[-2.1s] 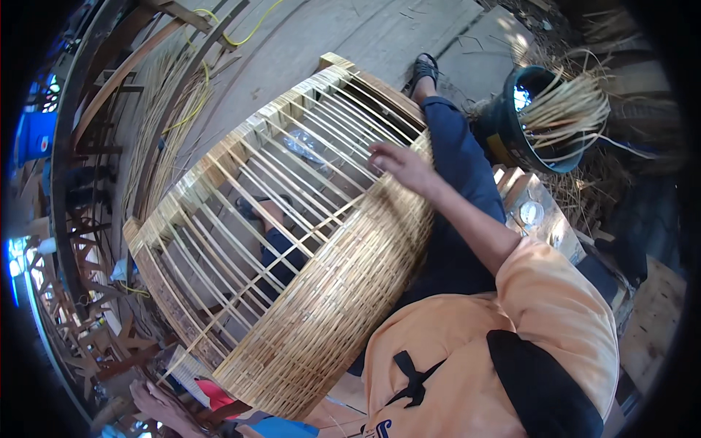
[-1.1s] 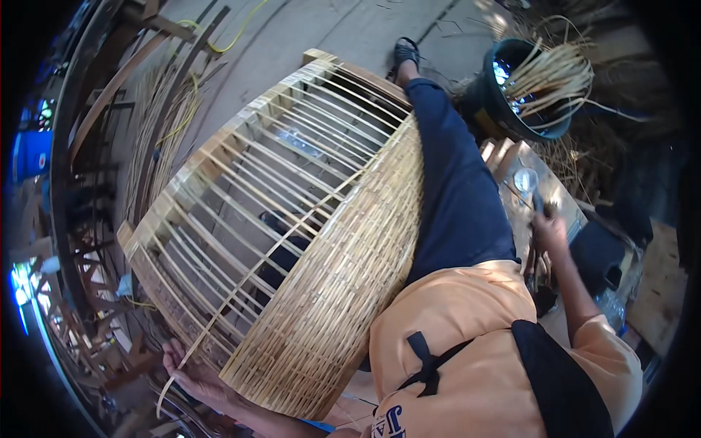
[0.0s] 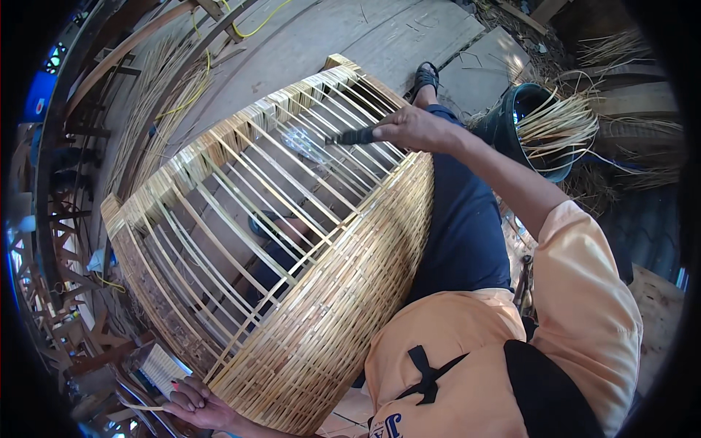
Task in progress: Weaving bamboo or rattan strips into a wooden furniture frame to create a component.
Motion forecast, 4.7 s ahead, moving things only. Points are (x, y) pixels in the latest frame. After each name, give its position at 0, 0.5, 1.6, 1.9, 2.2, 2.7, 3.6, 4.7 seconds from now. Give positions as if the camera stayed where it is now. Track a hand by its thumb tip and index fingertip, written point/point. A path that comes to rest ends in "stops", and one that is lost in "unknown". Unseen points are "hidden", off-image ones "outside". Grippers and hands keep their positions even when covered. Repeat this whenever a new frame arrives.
wooden furniture frame with woven rattan: (287, 243) (287, 243) (287, 243) (287, 243) (287, 243) (287, 243) (284, 258) (282, 219)
metal hand tool with dark wrapped grip: (357, 137) (396, 127) (316, 238) (284, 226) (257, 247) (236, 291) (279, 189) hidden
long thin rattan strip: (263, 307) (259, 313) (231, 349) (219, 370) (210, 379) (199, 397) (196, 390) (302, 422)
left hand: (164, 405)/(192, 408) (164, 406)/(191, 406) (187, 385)/(207, 387) (186, 389)/(209, 393) (188, 389)/(209, 391) (193, 388)/(214, 388) (229, 399)/(226, 384) outside
right hand: (379, 146)/(386, 148) (416, 133)/(420, 132) (326, 219)/(334, 219) (311, 218)/(321, 222) (295, 243)/(315, 249) (267, 273)/(295, 281) (340, 181)/(349, 205) (518, 251)/(521, 240)

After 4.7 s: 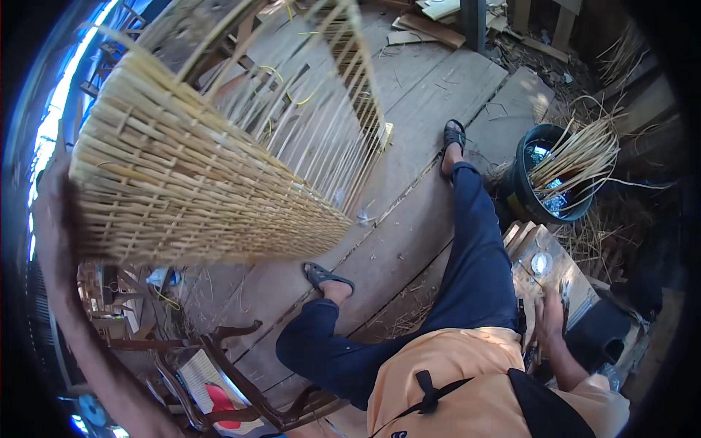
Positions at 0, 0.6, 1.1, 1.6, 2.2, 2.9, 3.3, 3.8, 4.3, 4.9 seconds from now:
wooden furniture frame with woven rattan: (235, 153) (369, 207) (413, 214) (382, 230) (373, 232) stops
long thin rattan strip: (137, 49) (137, 49) (137, 49) (137, 49) (452, 368) (333, 200) (444, 275) (425, 226) (409, 219) (402, 213)
left hand: (48, 184)/(61, 160) (239, 314)/(228, 307) (333, 302)/(345, 304) (339, 327)/(352, 331) (375, 347)/(360, 328) (487, 318)/(494, 297) (444, 268)/(456, 268) (404, 221)/(404, 216) (383, 217)/(376, 215) (358, 210)/(347, 207)
right hand: (539, 299)/(545, 285) (542, 159)/(514, 131) (554, 166)/(533, 158) (506, 133)/(489, 135) (467, 359)/(451, 341) (382, 238)/(395, 233) (480, 296)/(487, 281) (453, 240)/(463, 249) (454, 248)/(462, 248) (463, 244)/(473, 247)

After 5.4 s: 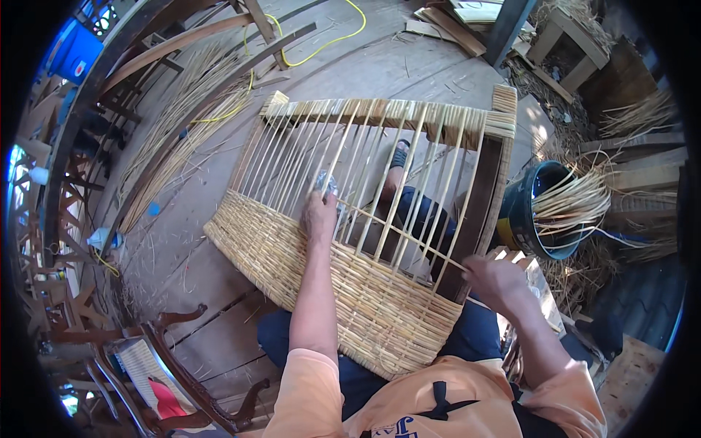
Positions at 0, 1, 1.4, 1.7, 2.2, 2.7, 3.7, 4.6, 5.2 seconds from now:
long thin rattan strip: (400, 232) (383, 227) (358, 234) (370, 237) (363, 245) (373, 264) (377, 261) (358, 242) (341, 251)
left hand: (330, 193)/(319, 195) (300, 180)/(302, 179) (215, 215)/(219, 215) (271, 201)/(266, 203) (255, 199)/(252, 200) (442, 301)/(445, 285) (453, 300)/(435, 304) (391, 270)/(386, 258) (262, 199)/(257, 207)
right hand: (465, 274)/(470, 270) (463, 271)/(461, 262) (482, 301)/(481, 295) (485, 309)/(486, 301) (482, 319)/(484, 310) (479, 322)/(483, 299) (458, 326)/(469, 290) (455, 339)/(469, 303) (448, 347)/(460, 310)

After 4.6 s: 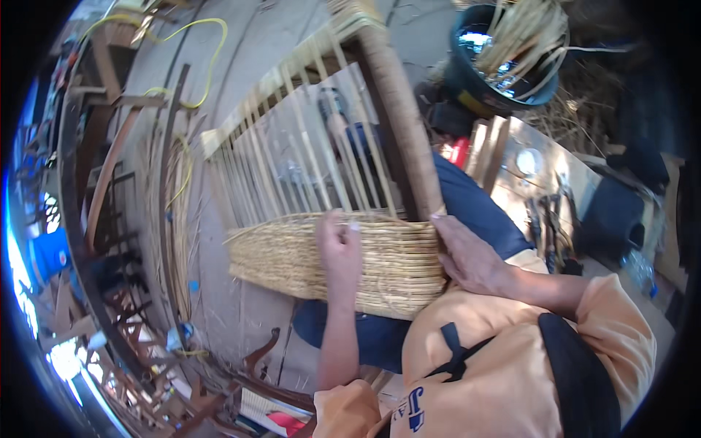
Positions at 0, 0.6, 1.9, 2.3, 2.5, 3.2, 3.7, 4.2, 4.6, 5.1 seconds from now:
wooden furniture frame with woven rattan: (329, 197) (329, 194) (348, 187) (348, 187) (348, 187) (348, 187) (348, 187) (348, 187) (348, 187) (329, 194)
metal hand tool with dark wrapped grip: (536, 224) (536, 224) (536, 224) (538, 225) (557, 192) (384, 178) (354, 224) (312, 191) (310, 215) (367, 169)
long thin rattan strip: (318, 216) (327, 222) (326, 233) (325, 231) (325, 228) (319, 217) (313, 211) (298, 211) stops
left hand: (350, 225)/(342, 216) (248, 225)/(251, 232) (237, 228)/(242, 233) (248, 227)/(250, 234) (248, 229)/(251, 234) (249, 229)/(253, 231) (250, 223)/(255, 225) (259, 221)/(253, 217) (296, 236)/(302, 216) (342, 251)/(325, 233)
right hand: (446, 257)/(435, 216) (448, 265)/(434, 226) (550, 201)/(550, 200) (538, 239)/(549, 233) (547, 206)/(550, 195) (405, 199)/(406, 184) (374, 241)/(372, 227) (340, 202)/(341, 196) (324, 227)/(322, 204) (393, 186)/(382, 156)

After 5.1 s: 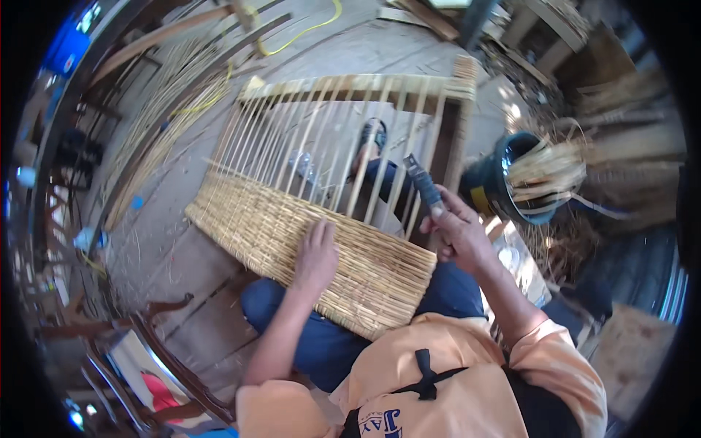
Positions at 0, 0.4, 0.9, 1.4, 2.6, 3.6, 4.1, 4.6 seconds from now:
wooden furniture frame with woven rattan: (334, 197) (343, 189) (349, 194) (349, 206) (356, 173) (372, 197) (367, 206) (342, 188)
metal hand tool with dark wrapped grip: (426, 188) (491, 236) (483, 184) (465, 171) (437, 213) (467, 194) (466, 199) (471, 191)
left hand: (333, 247)/(329, 223) (415, 300)/(409, 265) (382, 350)/(366, 335) (320, 360)/(317, 337) (256, 349)/(257, 332) (300, 361)/(299, 345) (312, 384)/(292, 351) (348, 333)/(353, 308)
right hand: (437, 211)/(433, 189) (497, 256)/(488, 237) (476, 197)/(468, 195) (457, 180)/(450, 177) (442, 220)/(441, 227) (468, 222)/(456, 209) (464, 226)/(456, 217) (456, 206)/(456, 212)

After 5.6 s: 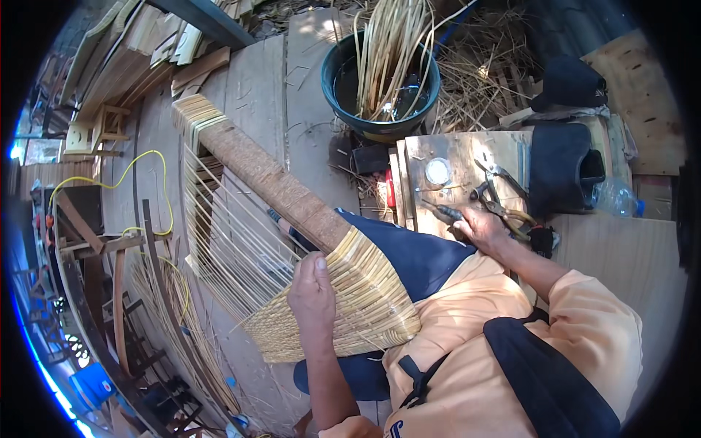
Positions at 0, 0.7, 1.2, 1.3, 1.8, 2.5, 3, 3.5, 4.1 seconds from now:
wooden furniture frame with woven rattan: (290, 246) (289, 234) (283, 251) (282, 259) (281, 259) (277, 274) (312, 270) (288, 259) (264, 274)
left hand: (319, 260)/(320, 256) (330, 256)/(328, 260) (280, 309)/(272, 301) (276, 339)/(270, 334) (293, 356)/(296, 338) (372, 343)/(360, 334) (402, 360)/(367, 370) (374, 396)/(353, 380) (324, 421)/(312, 403)
right hand: (458, 225)/(459, 215) (351, 230)/(372, 228) (358, 218)/(364, 221) (362, 218)/(361, 210) (382, 289)/(371, 246) (317, 180)/(312, 181) (339, 204)/(317, 209) (343, 216)/(316, 212) (380, 213)/(379, 212)

